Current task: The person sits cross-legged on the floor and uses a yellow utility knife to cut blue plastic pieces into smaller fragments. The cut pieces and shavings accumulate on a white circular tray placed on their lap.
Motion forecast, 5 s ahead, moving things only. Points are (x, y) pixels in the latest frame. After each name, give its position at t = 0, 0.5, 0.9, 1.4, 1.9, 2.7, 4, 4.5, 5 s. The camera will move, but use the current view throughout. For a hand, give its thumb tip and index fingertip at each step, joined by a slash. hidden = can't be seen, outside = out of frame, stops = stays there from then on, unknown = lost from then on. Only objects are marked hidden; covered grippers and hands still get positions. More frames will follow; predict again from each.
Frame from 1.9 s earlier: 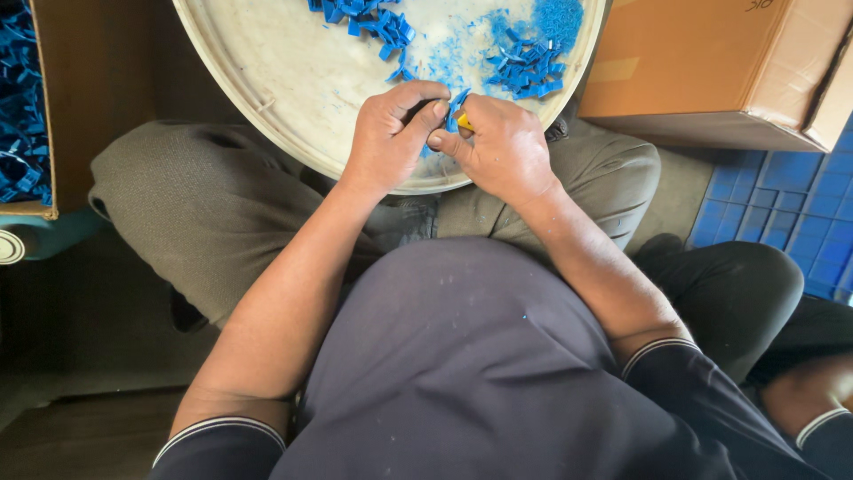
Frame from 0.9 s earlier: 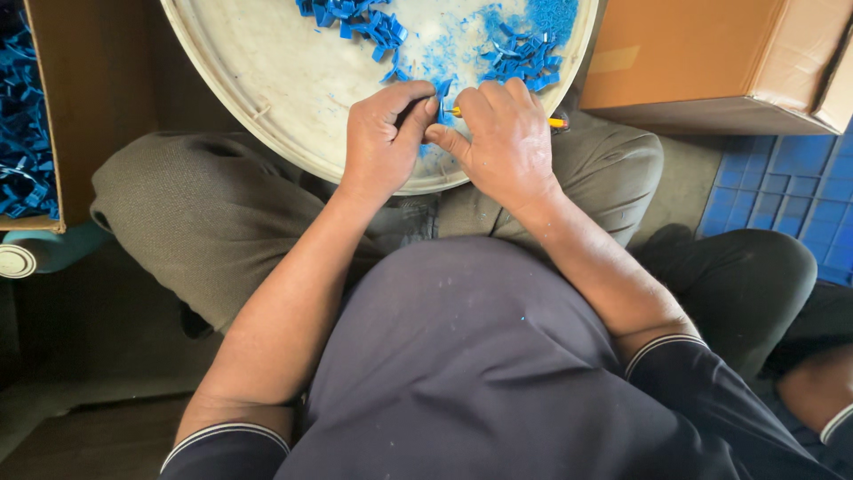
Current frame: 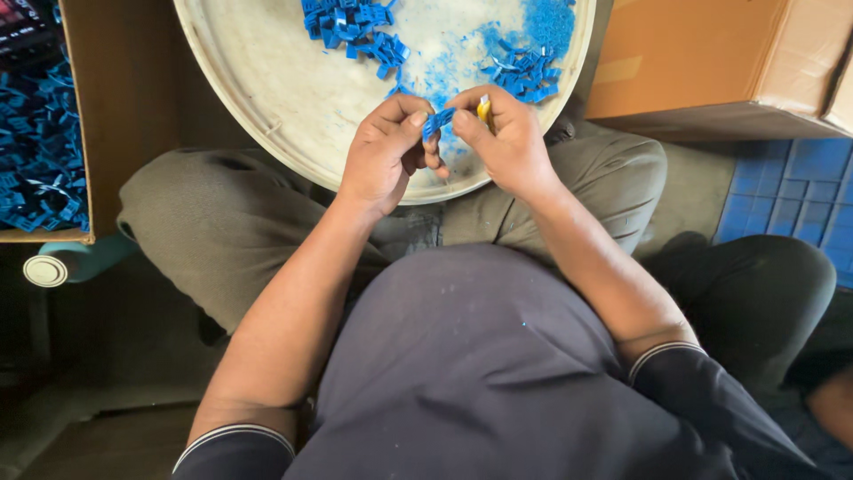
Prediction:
yellow utility knife: (485, 112) (468, 125) (464, 138) (504, 123) (500, 130) (506, 124) (506, 129) (510, 131) (472, 118)
blue plastic clip: (437, 123) (437, 106) (434, 106) (441, 112) (447, 115) (446, 110) (451, 114) (456, 120) (454, 111)
left hand: (416, 114)/(427, 118) (435, 127)/(435, 96) (436, 127)/(434, 98) (443, 132)/(446, 102) (452, 135)/(449, 107) (450, 130)/(452, 102) (455, 135)/(456, 107) stops
right hand: (453, 118)/(456, 107) (447, 134)/(454, 141) (446, 141)/(449, 132) (451, 128)/(454, 114) (458, 124)/(458, 109) (456, 127)/(456, 109) (460, 131)/(460, 113) (463, 134)/(464, 115) (465, 124)/(466, 108)

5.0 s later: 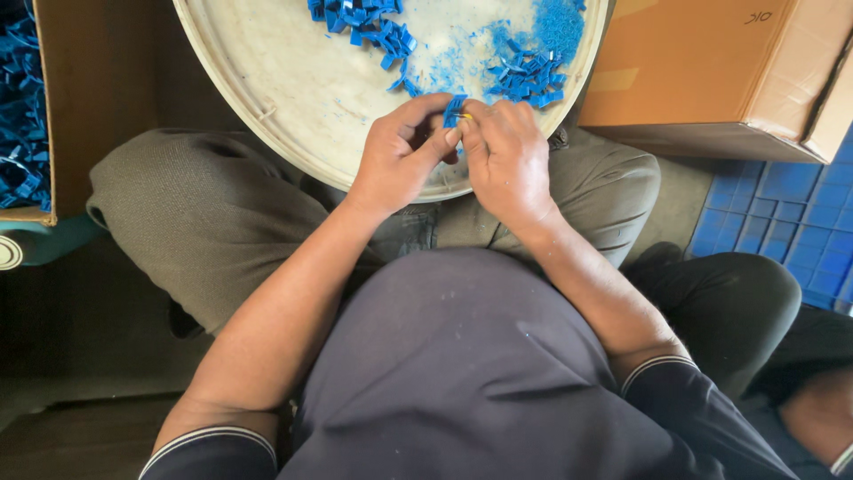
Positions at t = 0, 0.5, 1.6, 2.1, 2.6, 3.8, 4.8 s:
yellow utility knife: (472, 119) (497, 104) (447, 110) (479, 132) (475, 126) (466, 146) (454, 154)
blue plastic clip: (454, 111) (416, 99) hidden hidden hidden hidden hidden
blue plastic clip: hidden hidden (425, 119) (457, 131) (447, 138) (433, 144) (433, 159)
left hand: (458, 133)/(459, 105) (427, 108)/(419, 90) (419, 128)/(420, 117) (451, 136)/(456, 148) (437, 141)/(447, 147) (419, 161)/(414, 169) (421, 156)/(426, 163)
right hand: (465, 124)/(466, 108) (480, 106)/(479, 85) (432, 117)/(438, 114) (459, 139)/(461, 127) (443, 165)/(461, 127) (437, 163)/(446, 158) (425, 183)/(451, 154)

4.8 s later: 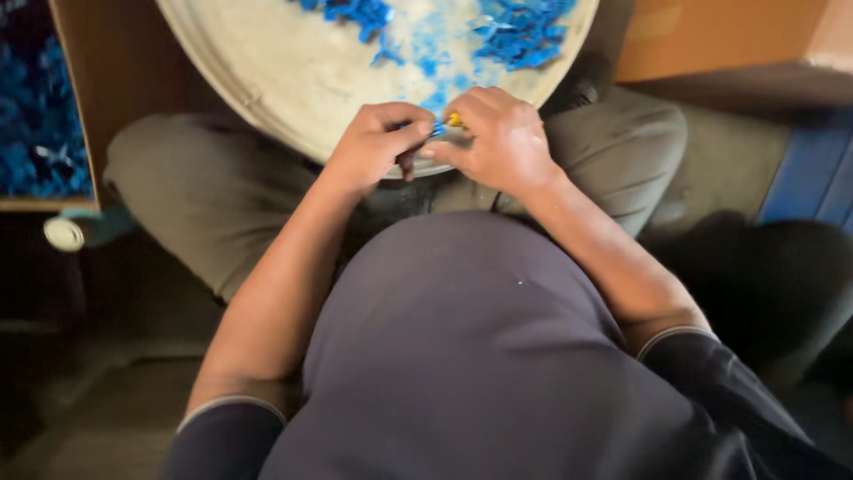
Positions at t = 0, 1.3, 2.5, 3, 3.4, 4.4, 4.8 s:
yellow utility knife: (456, 120) (457, 131) (472, 121) (477, 76) (462, 97) (441, 134) (486, 105)
blue plastic clip: (437, 128) (445, 140) (461, 122) (443, 84) (424, 100) (426, 109) (418, 96)
left hand: (423, 125)/(431, 133) (434, 136)/(443, 139) (448, 122)/(462, 125) (417, 80)/(433, 63) (404, 99)/(418, 88) (416, 110)/(422, 101) (409, 106)/(414, 96)
right hand: (426, 154)/(453, 121) (422, 158)/(464, 140) (437, 130)/(479, 130) (445, 88)/(455, 81) (424, 124)/(442, 90) (403, 149)/(452, 144) (405, 139)/(436, 102)

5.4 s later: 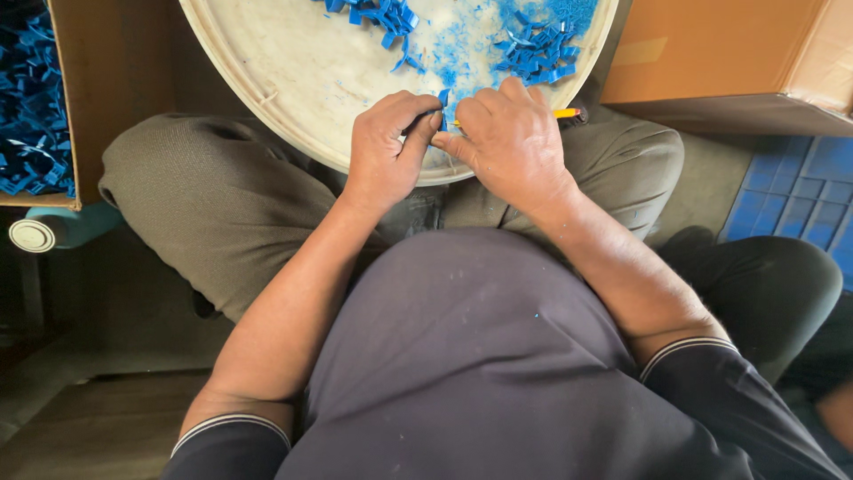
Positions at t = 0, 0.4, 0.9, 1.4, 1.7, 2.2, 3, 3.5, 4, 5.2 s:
yellow utility knife: (513, 117) (509, 124) (487, 119) (488, 107) (483, 133) (489, 137) (463, 108) (459, 111) (459, 109) (454, 54)
blue plastic clip: (444, 108) (441, 110) (452, 118) (462, 123) (471, 142) (472, 135) (447, 102) (446, 107) (446, 105) (407, 103)
left hand: (437, 118)/(439, 108) (429, 101)/(441, 93) (439, 107)/(458, 102) (452, 122)/(465, 126) (459, 137)/(468, 147) (457, 127)/(468, 136) (455, 123)/(452, 85) (452, 126)/(453, 90) (452, 125)/(449, 91) (441, 84)/(426, 107)
right hand: (437, 146)/(471, 130) (434, 151)/(472, 129) (460, 122)/(467, 113) (453, 152)/(475, 107) (446, 167)/(481, 137) (454, 151)/(494, 145) (460, 115)/(460, 96) (456, 119)/(461, 104) (457, 116)/(458, 96) (434, 62)/(445, 46)

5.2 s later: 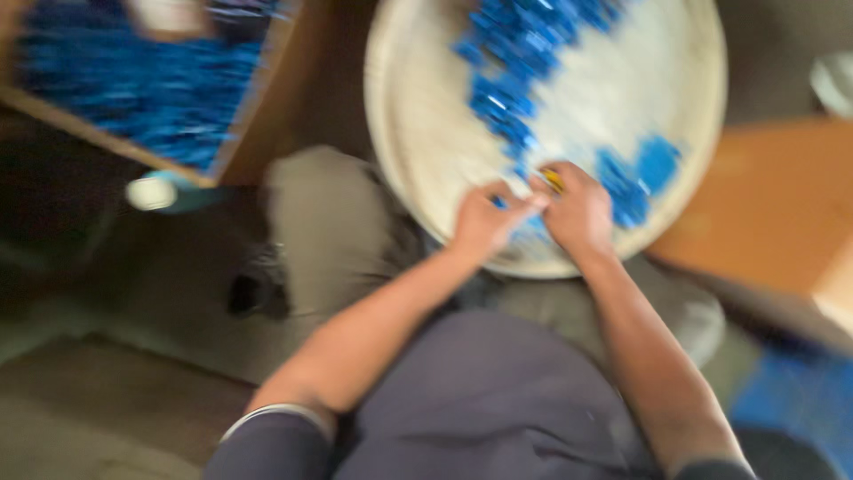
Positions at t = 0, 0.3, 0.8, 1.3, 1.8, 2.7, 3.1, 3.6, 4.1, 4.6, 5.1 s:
yellow utility knife: (552, 180) (537, 160) (571, 217) (547, 220) (543, 256) (593, 189) (520, 139) (559, 192) (538, 197) (539, 191) (525, 205)
blue plastic clip: hidden hidden (548, 202) (530, 225) (522, 231) hidden hidden hidden hidden hidden hidden
blue plastic clip: hidden hidden hidden hidden hidden hidden hidden (538, 172) (523, 156) (516, 190) (515, 203)
left hand: (534, 199)/(513, 210) (523, 190)/(519, 173) (534, 203)/(531, 186) (520, 224)/(528, 224) (516, 226)/(522, 217) (492, 160)/(488, 153) (491, 160)/(487, 157) (530, 173)/(525, 148) (518, 165)/(527, 160) (510, 189)/(514, 193) (508, 196)/(507, 207)
right hand: (534, 181)/(545, 172) (514, 163)/(535, 165) (546, 205)/(556, 203) (546, 226)/(538, 213) (529, 245)/(527, 229) (573, 187)/(584, 175) (505, 150)/(518, 130) (547, 164)/(543, 164) (548, 166)/(538, 155) (500, 202)/(523, 176) (496, 211)/(526, 210)

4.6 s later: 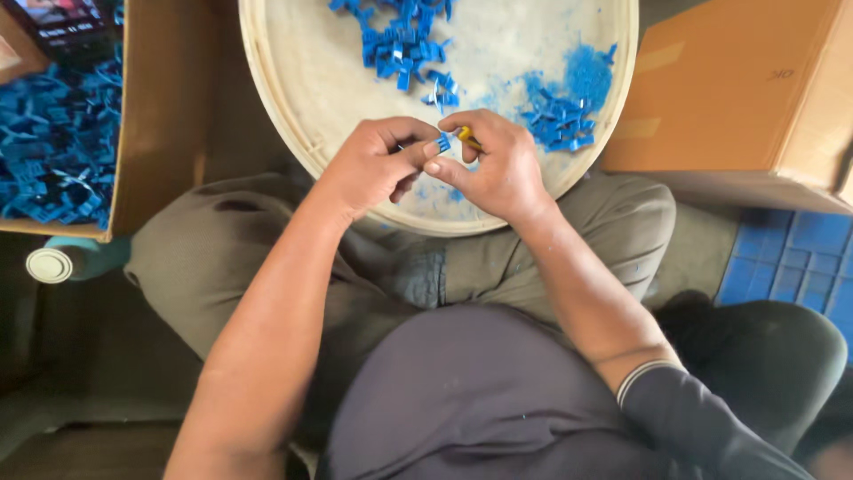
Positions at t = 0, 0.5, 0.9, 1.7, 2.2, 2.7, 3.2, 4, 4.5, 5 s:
yellow utility knife: (468, 137) (459, 158) (463, 147) (466, 147) (467, 152) (476, 137) (475, 127) (445, 156) (490, 139) (492, 141)
blue plastic clip: (443, 143) (447, 159) (451, 155) (456, 156) (458, 158) (452, 137) (436, 122) (436, 134) (431, 121) (432, 127)
left hand: (435, 144)/(443, 148) (436, 153)/(439, 166) (442, 149)/(446, 162) (448, 149)/(451, 164) (451, 154)/(455, 165) (446, 134)/(450, 143) (421, 119)/(432, 113) (427, 128)/(433, 124) (421, 128)/(425, 115) (422, 131)/(426, 119)
right hand: (426, 162)/(447, 124) (426, 174)/(463, 164) (430, 173)/(462, 162) (434, 172)/(467, 162) (433, 175)/(470, 168) (441, 145)/(469, 151) (431, 142)/(452, 111) (410, 159)/(450, 165) (414, 153)/(448, 129) (420, 159)/(455, 151)

